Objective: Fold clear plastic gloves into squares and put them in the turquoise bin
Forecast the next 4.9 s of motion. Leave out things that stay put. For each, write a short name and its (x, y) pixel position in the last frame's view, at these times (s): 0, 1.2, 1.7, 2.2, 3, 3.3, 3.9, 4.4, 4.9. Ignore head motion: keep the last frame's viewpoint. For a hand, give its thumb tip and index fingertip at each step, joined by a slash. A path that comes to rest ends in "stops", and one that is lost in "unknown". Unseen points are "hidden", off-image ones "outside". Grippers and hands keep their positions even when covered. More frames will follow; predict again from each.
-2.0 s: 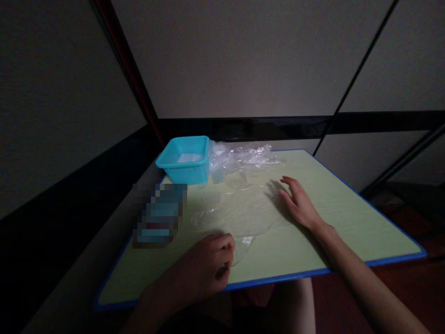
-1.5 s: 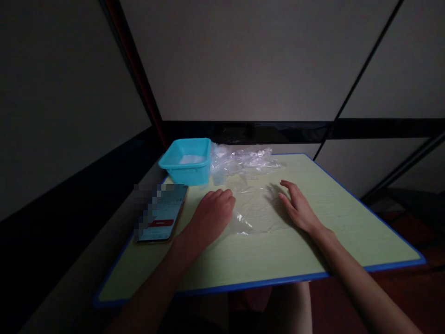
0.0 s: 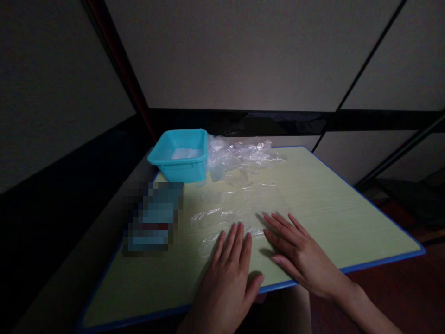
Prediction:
right hand: (272, 258)/(261, 234) (273, 256)/(260, 236) (265, 201)/(257, 196) (247, 190)/(244, 183) (247, 194)/(243, 188) (247, 195)/(243, 187) (247, 196)/(242, 186) (249, 198)/(241, 188) (249, 202)/(241, 192)

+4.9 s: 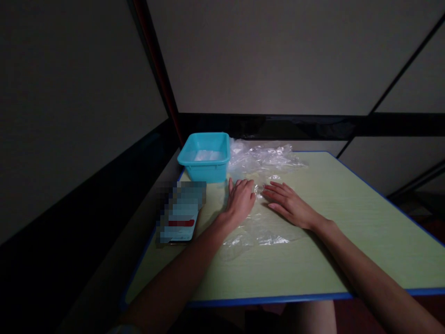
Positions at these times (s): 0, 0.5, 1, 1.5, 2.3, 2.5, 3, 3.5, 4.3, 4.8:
clear plastic glove: (260, 213) (260, 213) (261, 213) (263, 213) (267, 215) (268, 217) (268, 215) stops
left hand: (252, 193)/(256, 184) (252, 190)/(256, 174) (255, 192)/(261, 195) (254, 197)/(261, 196) (265, 202)/(268, 192) (272, 203)/(269, 194) (275, 214)/(267, 193) (275, 215)/(266, 195) unknown
right hand: (270, 206)/(261, 194) (270, 207)/(262, 202) (271, 202)/(266, 196) (290, 189)/(285, 188) (295, 196)/(279, 188) (292, 195)/(278, 190) (271, 210)/(263, 192) (278, 211)/(271, 189) (295, 203)/(289, 186) (299, 200)/(290, 190)

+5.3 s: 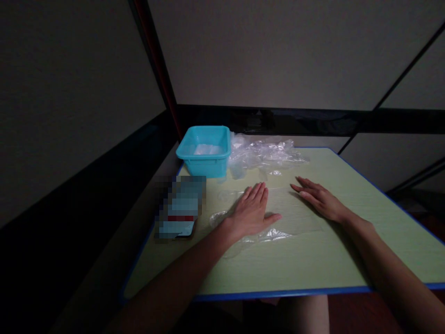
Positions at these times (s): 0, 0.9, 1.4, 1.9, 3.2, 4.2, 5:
clear plastic glove: (271, 209) (271, 211) (270, 212) (271, 212) (270, 212) (271, 213) (281, 219)
left hand: (282, 216)/(267, 190) (288, 225)/(286, 201) (293, 240)/(290, 208) (295, 236)/(295, 207) (303, 230)/(300, 207) (315, 259)/(322, 236) (333, 296)/(340, 262)

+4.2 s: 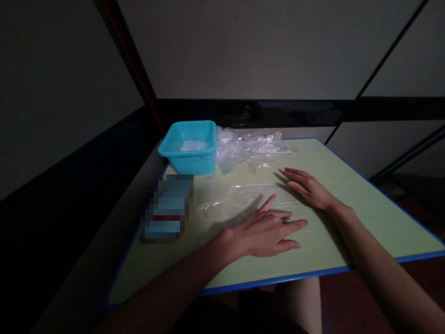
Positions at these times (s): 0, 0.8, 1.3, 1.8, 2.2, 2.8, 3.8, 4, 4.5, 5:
clear plastic glove: (259, 206) (268, 211) (271, 215) (271, 214) (272, 212) (272, 211) (274, 216) stops
left hand: (301, 246)/(307, 224) (316, 279)/(324, 247) (309, 268)/(323, 255) (304, 263)/(318, 261) (297, 253)/(315, 256) (304, 258)/(315, 250) (264, 191)/(268, 194) (265, 194)/(270, 198) (265, 197)/(269, 198) (259, 195)/(267, 198)
right hand: (289, 184)/(279, 172) (287, 184)/(278, 176) (288, 183)/(275, 173) (282, 185)/(273, 176) (283, 184)/(277, 174) (278, 184)/(267, 180) (291, 176)/(274, 164) (288, 180)/(270, 167) (283, 186)/(267, 174) (296, 186)/(275, 171)

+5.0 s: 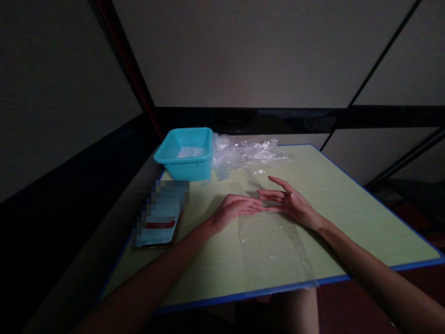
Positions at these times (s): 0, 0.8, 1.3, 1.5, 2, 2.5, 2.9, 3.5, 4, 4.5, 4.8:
clear plastic glove: (267, 223) (268, 221) (267, 220) (267, 220) (266, 224) (268, 226) (269, 227) (268, 226) (266, 219) (272, 215) (278, 208)
left hand: (253, 202)/(262, 205) (253, 196)/(262, 204) (252, 194)/(261, 206) (253, 195)/(261, 205) (235, 182)/(251, 193) (244, 190)/(257, 203) (247, 195)/(259, 207) (249, 198)/(260, 209) (247, 194)/(261, 210) (255, 233)/(267, 218) (258, 218)/(265, 220)
right hand: (290, 193)/(269, 178) (289, 195)/(269, 179) (281, 204)/(262, 184) (281, 205)/(262, 184) (285, 257)/(271, 241) (281, 302)/(270, 268) (280, 291)/(275, 283) (279, 286)/(275, 284) (287, 249)/(278, 252) (279, 207)/(284, 218) (295, 194)/(275, 195)

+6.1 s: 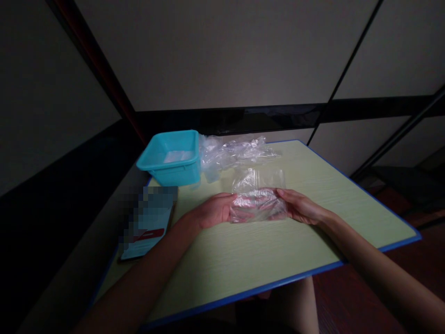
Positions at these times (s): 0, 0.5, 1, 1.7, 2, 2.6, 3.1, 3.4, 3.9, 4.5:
clear plastic glove: (258, 198) (257, 200) (256, 202) (253, 203) stops
left hand: (240, 196)/(251, 201) (239, 196)/(253, 202) (241, 198)/(250, 201) (235, 211)/(229, 190) (231, 217)/(225, 190) (229, 221)/(230, 195) (248, 244)/(245, 207) (243, 245)/(240, 202) (239, 242)/(242, 204) (238, 236)/(242, 204)
right hand: (275, 192)/(260, 189) (276, 189)/(262, 186) (279, 196)/(269, 182) (280, 207)/(282, 183) (280, 213)/(281, 188) (285, 216)/(273, 196) (265, 241)/(258, 206) (271, 240)/(264, 205) (288, 232)/(275, 231) (280, 218)/(271, 214)

